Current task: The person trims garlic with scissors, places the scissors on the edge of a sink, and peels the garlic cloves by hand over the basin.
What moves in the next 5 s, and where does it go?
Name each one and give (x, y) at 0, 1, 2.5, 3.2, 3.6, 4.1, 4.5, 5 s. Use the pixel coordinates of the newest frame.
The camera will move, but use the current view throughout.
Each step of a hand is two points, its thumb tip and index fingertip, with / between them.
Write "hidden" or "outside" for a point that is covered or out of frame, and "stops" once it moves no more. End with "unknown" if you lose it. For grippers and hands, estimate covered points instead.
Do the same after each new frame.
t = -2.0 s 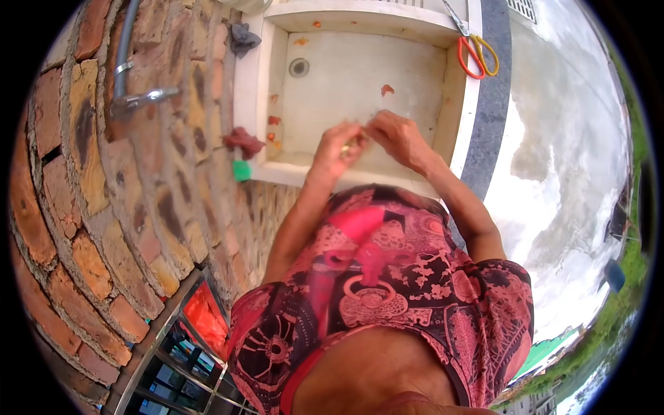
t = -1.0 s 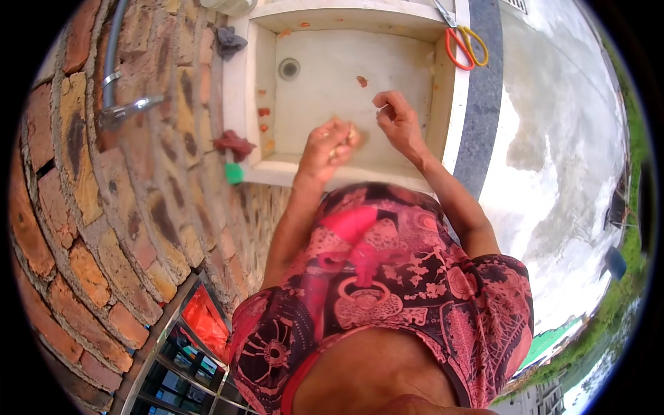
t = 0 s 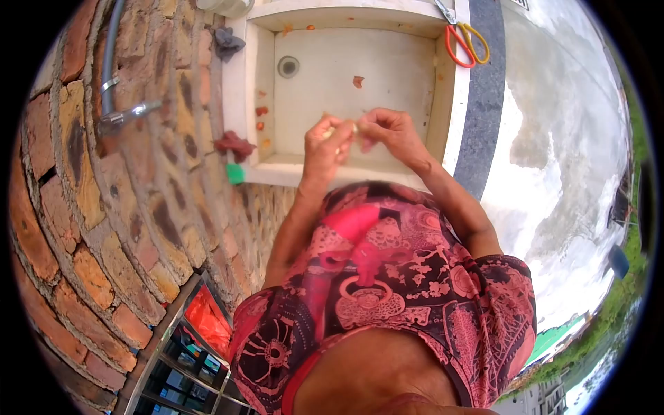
handful of peeled garlic cloves: (329, 133) (330, 137) (324, 138) (337, 149) (334, 141) (324, 127) (333, 137) (329, 131)
garlic clove: (355, 128) (356, 130) (350, 129) (352, 125) (345, 119) stops
left hand: (348, 125)/(347, 130) (354, 130)/(352, 127) (348, 127)/(350, 122) (342, 123)/(352, 120) (337, 118)/(345, 119) stops
right hand: (364, 123)/(363, 131) (362, 129)/(362, 133) (360, 129)/(361, 134) (369, 116)/(369, 119) (388, 114)/(393, 109) (345, 119)/(349, 122) (350, 115)/(350, 116) (349, 114)/(349, 118)

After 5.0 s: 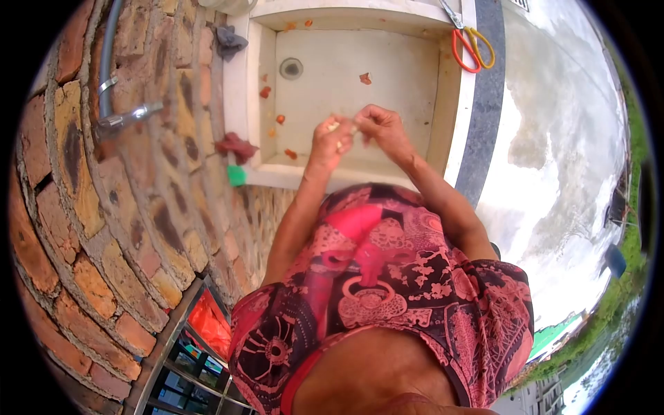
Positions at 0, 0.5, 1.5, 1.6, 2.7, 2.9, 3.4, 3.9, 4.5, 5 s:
handful of peeled garlic cloves: (335, 135) (335, 143) (351, 146) (349, 142) (335, 132) (338, 136) (332, 149) (332, 157) (332, 155) (327, 166)
garlic clove: (353, 127) (348, 125) (364, 122) (361, 120) (360, 123) (359, 124) (340, 129) (340, 130) (339, 132) hidden
left hand: (347, 120)/(347, 122) (340, 115)/(349, 122) (355, 124)/(362, 131) (354, 120)/(360, 125) (354, 125)/(356, 123) (353, 125)/(357, 123) (332, 127)/(344, 130) (336, 137)/(340, 143) (334, 132)/(341, 139) (330, 147)/(331, 146)
right hand: (356, 118)/(356, 122) (366, 109)/(367, 119) (367, 114)/(362, 110) (364, 112)/(357, 109) (363, 119)/(365, 123) (374, 110)/(371, 118) (374, 120)/(380, 114) (339, 127)/(339, 128) (344, 131)/(346, 133) (336, 139)/(341, 141)

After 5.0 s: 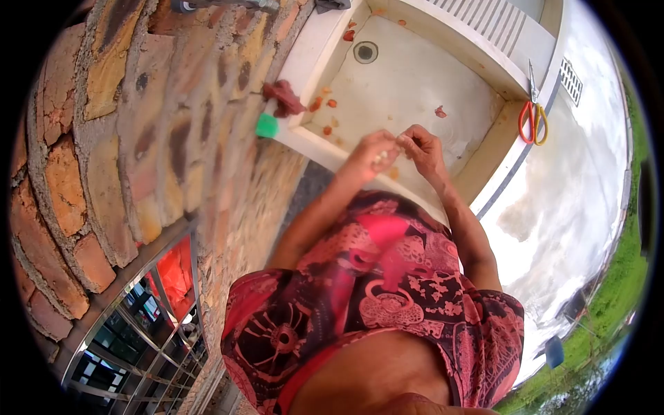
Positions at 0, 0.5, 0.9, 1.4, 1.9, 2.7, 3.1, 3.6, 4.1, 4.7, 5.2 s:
handful of peeled garlic cloves: (380, 159) (355, 182) (368, 168) (386, 150) (376, 140) (387, 137) (384, 138) (394, 144) (392, 153) (385, 141) (384, 137)
garlic clove: hidden (320, 111) (372, 125) (404, 129) (407, 134) (412, 144) (412, 139) (411, 134) (411, 139) (410, 146) (410, 134)
left hand: (391, 143)/(392, 142) (353, 161)/(362, 169) (362, 133)/(364, 139) (396, 129)/(398, 133) (401, 134)/(399, 132) (413, 137)/(410, 134) (413, 144)/(404, 136) (403, 124)/(404, 133) (403, 132)/(397, 143) (408, 149)/(400, 151) (407, 140)/(404, 139)
right hand: (401, 138)/(403, 142) (324, 114)/(326, 108) (379, 127)/(374, 120) (412, 132)/(409, 123) (412, 139)/(412, 142) (418, 140)/(421, 145) (420, 142)/(418, 143) (426, 141)/(428, 133) (414, 152)/(419, 149) (416, 140)/(419, 143) (430, 145)/(428, 143)

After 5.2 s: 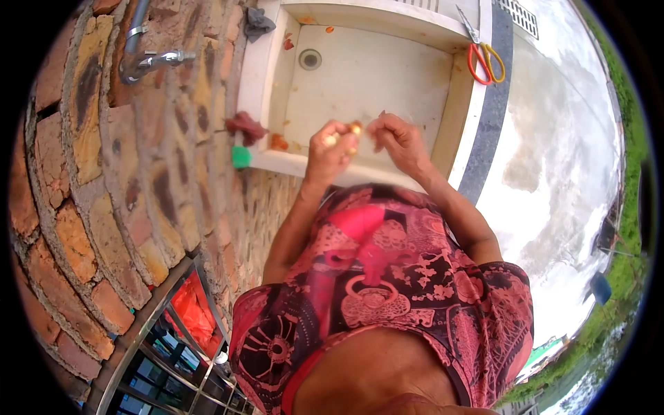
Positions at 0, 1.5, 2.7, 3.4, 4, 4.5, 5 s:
handful of peeled garlic cloves: (331, 140) (347, 142) (341, 145) (353, 152) (349, 140) stops
garlic clove: (355, 129) (366, 126) (363, 140) (366, 129) (372, 128) stops
left hand: (353, 136)/(351, 136) (363, 133)/(360, 130) (367, 145)/(357, 142) (359, 127)/(362, 128) (370, 129)/(370, 136) (369, 131)/(368, 134) (373, 132)/(371, 129)
right hand: (380, 133)/(376, 131) (376, 130)/(380, 132) (372, 139)/(374, 145) (375, 134)/(383, 131) stops

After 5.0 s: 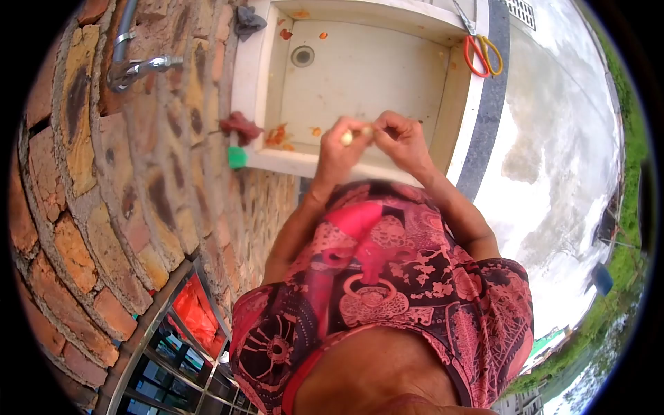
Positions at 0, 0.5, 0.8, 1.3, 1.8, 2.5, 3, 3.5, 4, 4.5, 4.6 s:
handful of peeled garlic cloves: (347, 137) (336, 133) (342, 135) (342, 133) (339, 148) (299, 167) (300, 174) (312, 209) (293, 215) (306, 210) (309, 211)
garlic clove: (367, 130) (363, 130) (367, 134) (371, 134) (349, 135) hidden hidden hidden hidden hidden hidden
left hand: (367, 132)/(365, 129) (358, 133)/(359, 129) (366, 139)/(363, 136) (364, 137)/(366, 129) (339, 127)/(350, 124) (286, 150)/(306, 156) (293, 156)/(300, 164) (295, 187)/(311, 202) (282, 194)/(292, 207) (299, 187)/(306, 199) (303, 189)/(309, 200)
right hand: (377, 131)/(378, 133) (396, 114)/(399, 113) (379, 137)/(380, 131) (381, 125)/(381, 131) (389, 118)/(387, 123) (340, 146)/(334, 131) (357, 113)/(362, 103) (318, 61)/(316, 56) (292, 152)/(286, 148) (338, 66)/(325, 60) (328, 40)/(316, 33)

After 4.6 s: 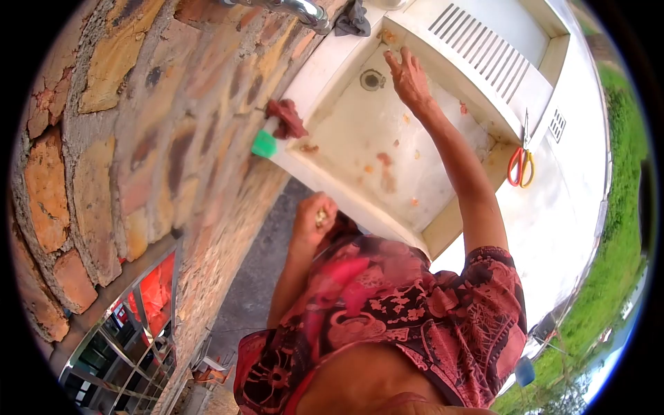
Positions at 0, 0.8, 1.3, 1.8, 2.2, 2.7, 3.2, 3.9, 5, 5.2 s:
handful of peeled garlic cloves: (321, 218) (351, 196) (350, 167) (360, 174) (359, 174) (365, 179) (378, 183) (377, 174) stops
garlic clove: hidden hidden (375, 172) hidden hidden hidden (393, 176) (397, 176) (400, 180) (404, 179)
left hand: (322, 195)/(324, 208) (364, 174)/(367, 175) (368, 169)/(372, 166) (379, 177)/(373, 178) (380, 179)/(373, 181) (381, 178)/(375, 181) (389, 169)/(389, 175) (393, 170)/(389, 171) (394, 172)/(397, 172) (394, 175)/(399, 176)
right hand: (395, 70)/(389, 58) (375, 179)/(371, 175) (378, 178)/(384, 174) (388, 187)/(391, 186) (385, 192)/(387, 191) (383, 189)/(389, 192) (421, 173)/(423, 171) (400, 180)/(400, 184) (409, 183)/(408, 185) (417, 185)/(416, 185)

